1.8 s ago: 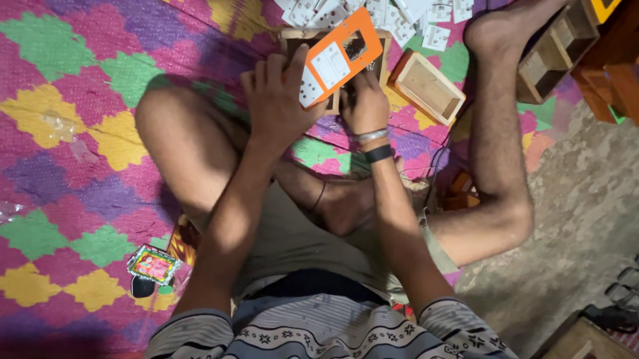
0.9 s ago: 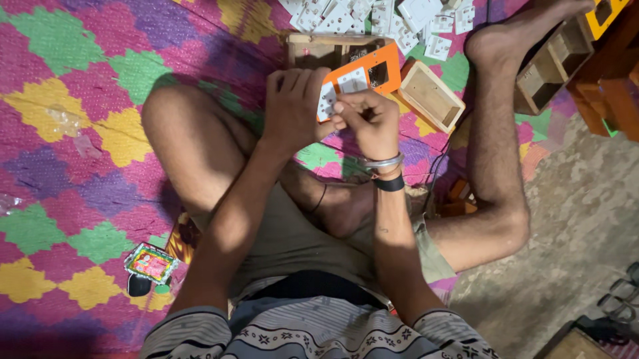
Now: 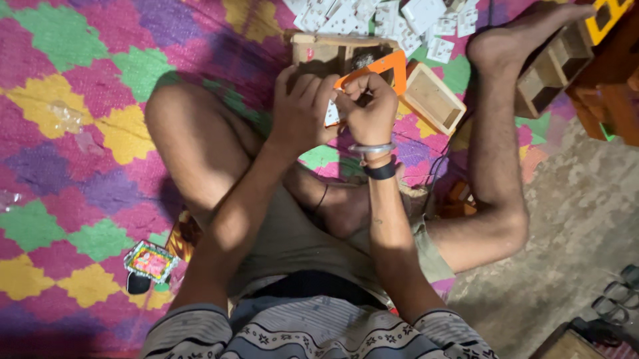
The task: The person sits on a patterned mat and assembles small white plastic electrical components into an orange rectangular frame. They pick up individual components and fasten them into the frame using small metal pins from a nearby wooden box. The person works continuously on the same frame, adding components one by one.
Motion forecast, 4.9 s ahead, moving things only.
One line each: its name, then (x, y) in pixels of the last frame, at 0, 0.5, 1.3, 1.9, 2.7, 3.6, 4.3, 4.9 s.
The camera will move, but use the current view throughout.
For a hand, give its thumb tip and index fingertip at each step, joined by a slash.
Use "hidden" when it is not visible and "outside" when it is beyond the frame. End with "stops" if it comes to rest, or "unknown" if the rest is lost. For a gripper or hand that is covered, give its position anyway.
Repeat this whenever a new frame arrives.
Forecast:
orange switchboard frame with white components: (363, 84) (421, 62) (320, 30) (307, 39) (293, 28) (286, 18) (292, 19) (297, 20)
two-compartment wooden box of metal pins: (342, 75) (342, 75) (342, 75) (342, 75) (348, 82) (364, 81) (359, 78) (366, 72)
left hand: (341, 124)/(330, 78) (408, 124)/(429, 48) (298, 57)/(317, 37) (271, 58)/(299, 42) (257, 50)/(287, 34) (251, 43)/(280, 24) (257, 43)/(287, 23) (260, 45)/(290, 29)
right hand: (340, 94)/(349, 93) (465, 58)/(442, 82) (351, 80)/(353, 75) (338, 95)/(337, 91) (385, 79)/(398, 71) (426, 53)/(412, 52) (414, 48)/(405, 58) (315, 100)/(321, 101)

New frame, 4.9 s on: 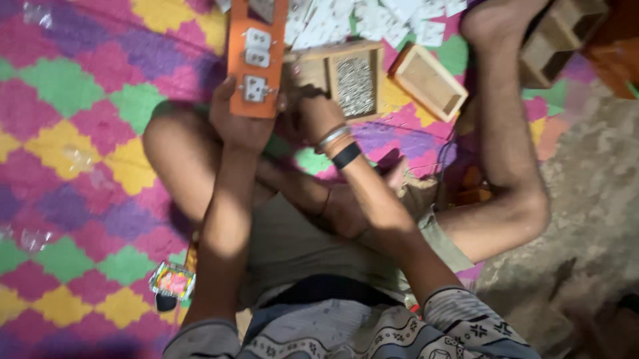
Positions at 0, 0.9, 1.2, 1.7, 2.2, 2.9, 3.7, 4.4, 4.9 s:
orange switchboard frame with white components: (257, 50) (256, 51) (267, 52) (288, 49) (305, 58) (306, 61) (293, 61) (274, 57) (294, 62)
left hand: (225, 79)/(252, 58) (227, 79)/(250, 54) (234, 78)/(258, 57) (257, 76)/(283, 66) (271, 84)/(294, 72) (274, 85)/(298, 65) (254, 82)/(282, 67) (235, 82)/(263, 63) (261, 85)/(288, 72)
right hand: (293, 114)/(299, 114) (298, 114)/(295, 102) (325, 114)/(319, 102) (327, 117)/(324, 108) (330, 67)/(326, 61) (325, 69)/(328, 65) (353, 84)/(337, 55) (389, 106)/(390, 104) (387, 87)/(388, 89)

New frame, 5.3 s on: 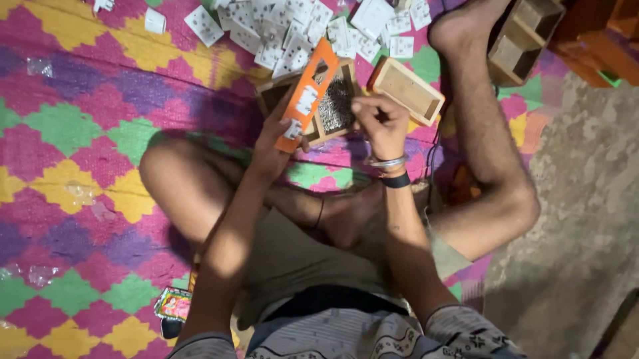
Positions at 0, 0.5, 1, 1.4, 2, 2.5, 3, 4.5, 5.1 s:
orange switchboard frame with white components: (307, 97) (316, 105) (315, 104) (318, 107) (320, 111) (285, 93) (287, 94) (314, 100) (312, 101)
left hand: (285, 122)/(297, 91) (297, 128)/(314, 94) (295, 127)/(311, 94) (297, 131)/(315, 97) (301, 132)/(316, 98) (256, 114)/(274, 95) (262, 119)/(276, 91) (294, 120)/(301, 105) (288, 117)/(294, 106)
right hand: (357, 107)/(357, 102) (327, 101)/(324, 95) (322, 99)/(323, 95) (331, 88)/(334, 93) (330, 91)/(342, 94) (383, 120)/(385, 114) (369, 123)/(368, 118) (316, 106)/(317, 101) (310, 111)/(310, 103)

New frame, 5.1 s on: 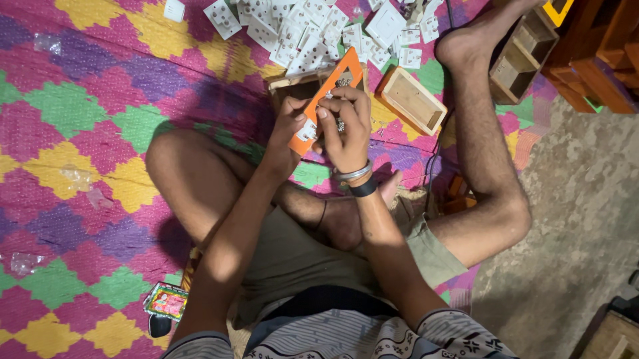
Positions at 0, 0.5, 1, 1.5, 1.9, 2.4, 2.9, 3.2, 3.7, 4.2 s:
orange switchboard frame with white components: (326, 102) (324, 100) (324, 100) (328, 103) (327, 105) (326, 107) (305, 95) (306, 97) (308, 98) (324, 101)
left hand: (300, 116)/(306, 106) (297, 114)/(303, 105) (297, 116)/(304, 105) (305, 119)/(311, 109) (307, 120)/(313, 111) (299, 116)/(308, 109) (266, 107)/(293, 100) (262, 108)/(283, 100) (266, 110)/(293, 105) (286, 112)/(300, 104)
right hand: (323, 111)/(325, 103) (317, 113)/(322, 106) (319, 109)/(325, 100) (328, 96)/(335, 98) (326, 101)/(340, 97) (327, 98)/(341, 90) (389, 127)/(392, 128) (372, 132)/(376, 126) (372, 125)/(372, 123) (348, 129)/(345, 126)

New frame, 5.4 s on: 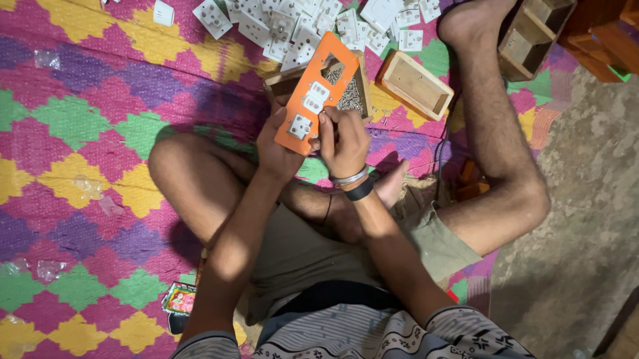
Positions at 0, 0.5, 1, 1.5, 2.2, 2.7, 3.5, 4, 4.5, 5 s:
orange switchboard frame with white components: (316, 95) (308, 95) (311, 95) (318, 102) (324, 103) (322, 103) (327, 106) (313, 100) (317, 100) (327, 103)
left hand: (279, 109)/(295, 102) (274, 107)/(299, 103) (275, 109)/(300, 101) (281, 114)/(309, 106) (285, 119)/(309, 111) (283, 118)/(310, 108) (286, 118)/(310, 110) (278, 114)/(297, 106) (280, 115)/(295, 108) (296, 116)/(306, 110)
right hand: (324, 116)/(329, 115) (327, 139)/(321, 123) (332, 131)/(329, 112) (319, 125)/(323, 119) (329, 126)/(338, 122) (335, 123)/(337, 114) (347, 124)/(348, 116) (381, 116)/(382, 112) (378, 103)/(380, 103) (342, 121)/(337, 119)

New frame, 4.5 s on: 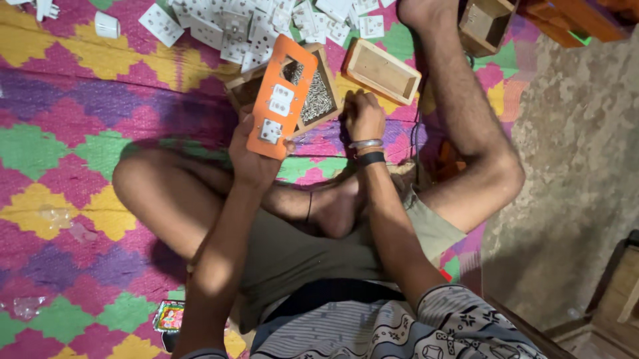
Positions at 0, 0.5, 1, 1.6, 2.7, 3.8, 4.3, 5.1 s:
orange switchboard frame with white components: (282, 98) (293, 100) (294, 101) (285, 104) (279, 99) (307, 94) (314, 89) (268, 69)
left hand: (246, 117)/(261, 109) (262, 117)/(273, 110) (263, 117)/(275, 111) (250, 123)/(264, 110) (246, 116)/(271, 105) (262, 117)/(290, 102) (277, 125)/(283, 113) (252, 117)/(245, 103)
right hand: (346, 94)/(348, 94) (311, 117)/(306, 115) (310, 119)/(307, 118) (301, 116)/(300, 115) (311, 130)/(300, 116) (337, 84)/(337, 86) (346, 79)/(347, 81) (317, 76)/(316, 73)

